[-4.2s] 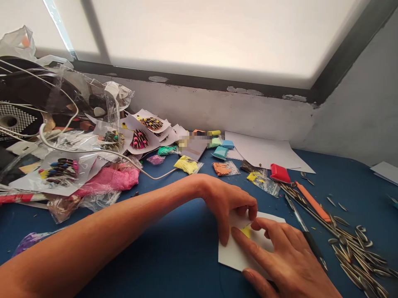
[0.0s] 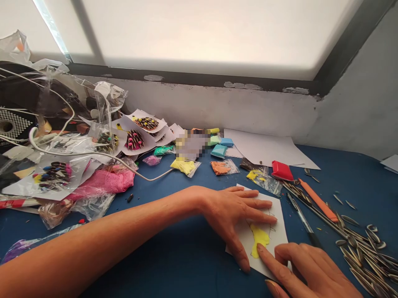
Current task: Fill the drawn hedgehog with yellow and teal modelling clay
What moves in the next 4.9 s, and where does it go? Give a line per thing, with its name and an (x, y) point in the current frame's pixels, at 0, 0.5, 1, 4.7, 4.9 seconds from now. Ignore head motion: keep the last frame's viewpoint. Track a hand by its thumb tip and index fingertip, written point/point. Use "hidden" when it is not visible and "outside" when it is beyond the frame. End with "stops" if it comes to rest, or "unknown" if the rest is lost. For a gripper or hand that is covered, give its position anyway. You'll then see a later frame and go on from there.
white paper with hedgehog drawing and yellow clay: (260, 232) (259, 230) (261, 242) stops
left hand: (248, 265)/(278, 220) (248, 267)/(278, 221) (269, 221)/(279, 223) (250, 264)/(277, 214) (247, 256)/(276, 214)

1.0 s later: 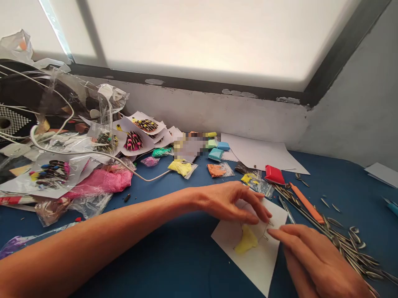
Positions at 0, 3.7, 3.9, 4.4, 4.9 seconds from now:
left hand: (259, 220)/(269, 223) (240, 261)/(267, 215) (238, 254)/(267, 215) stops

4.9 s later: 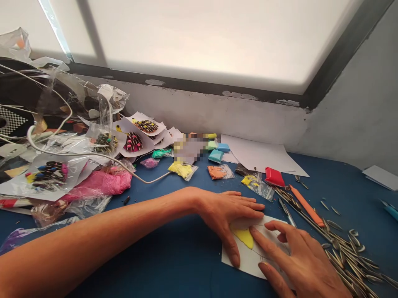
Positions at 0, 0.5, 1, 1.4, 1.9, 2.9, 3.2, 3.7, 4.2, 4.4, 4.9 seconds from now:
left hand: (240, 261)/(268, 219) (240, 260)/(269, 220) (239, 261)/(268, 218) (240, 261)/(270, 218) (240, 263)/(271, 219) (240, 261)/(273, 220) (243, 265)/(277, 220) (243, 266)/(276, 220) (243, 263)/(273, 209) (248, 216)/(259, 199) (234, 216)/(230, 212)
right hand: (265, 259)/(254, 229) (266, 266)/(250, 241) (265, 261)/(252, 231) (267, 258)/(255, 227) (262, 271)/(249, 232) (246, 271)/(237, 227) (245, 266)/(233, 226) (243, 253)/(233, 221) (271, 243)/(262, 218) (265, 247)/(259, 219) (270, 246)/(261, 219)

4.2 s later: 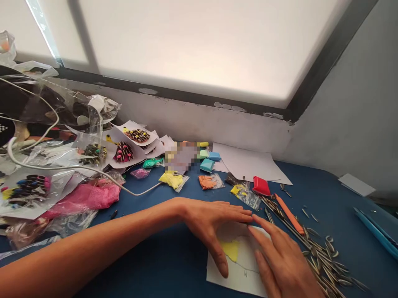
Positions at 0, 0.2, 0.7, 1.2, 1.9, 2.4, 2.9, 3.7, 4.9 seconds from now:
white paper with hedgehog drawing and yellow clay: (241, 259) (241, 259) (241, 259) (240, 248) (236, 249) (235, 247) (233, 244) (234, 242) (233, 246)
left hand: (227, 275)/(257, 218) (233, 226)/(245, 209) (222, 226)/(218, 222) (217, 209)/(220, 215) (217, 214)/(219, 213) (216, 213)/(217, 213) (216, 213)/(217, 213) (215, 213)/(218, 211) (207, 253)/(220, 220)
right hand: (255, 252)/(247, 227) (250, 256)/(245, 228) (255, 255)/(247, 228) (278, 238)/(275, 223) (252, 256)/(242, 232) (255, 258)/(243, 231) (233, 256)/(222, 240) (218, 249)/(210, 229) (236, 241)/(224, 220)

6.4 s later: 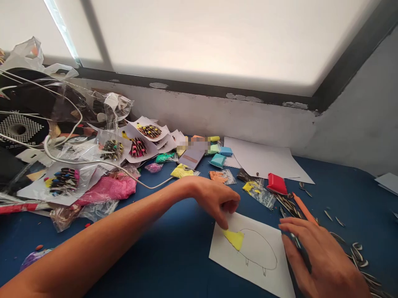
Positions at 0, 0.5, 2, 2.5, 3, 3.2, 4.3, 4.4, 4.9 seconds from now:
small clear bag of black clay: (244, 176) (244, 176) (244, 176) (246, 174) (267, 160) (262, 182) (273, 210) (270, 206) (266, 194)
left hand: (227, 230)/(229, 215) (235, 207)/(233, 210) (238, 182)/(245, 179) (232, 173)/(237, 179) (257, 155)/(259, 161) (256, 171)/(260, 177) (277, 205)/(276, 204) (279, 200)/(275, 200) (266, 194)/(266, 187)
right hand: (284, 242)/(278, 228) (289, 241)/(287, 240) unknown

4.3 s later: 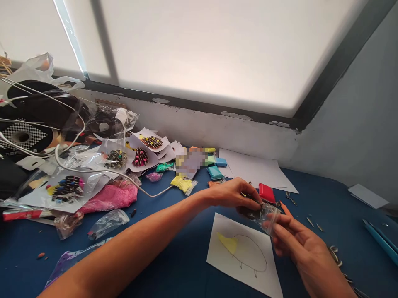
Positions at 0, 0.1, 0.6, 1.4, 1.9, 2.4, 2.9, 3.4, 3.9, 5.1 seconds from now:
small clear bag of black clay: (260, 214) (258, 210) (254, 200) (256, 210) (255, 210) (251, 210) (242, 194) (232, 182) (227, 182) (227, 182)
left hand: (264, 210)/(263, 209) (265, 205)/(262, 205) (254, 200)/(255, 194) (260, 211)/(257, 207) (262, 209)/(256, 204) (265, 215)/(253, 205) (246, 190)/(244, 187) (228, 184)/(237, 177) (276, 218)/(266, 231) (276, 212)/(264, 225)
right hand: (271, 218)/(265, 222) (268, 212)/(263, 218) (262, 204)/(266, 216) (262, 211)/(258, 211) (261, 214)/(259, 218) (258, 215)/(257, 216) (274, 208)/(270, 203) (268, 212)/(263, 217) (259, 224)/(268, 235) (260, 219)/(267, 219)

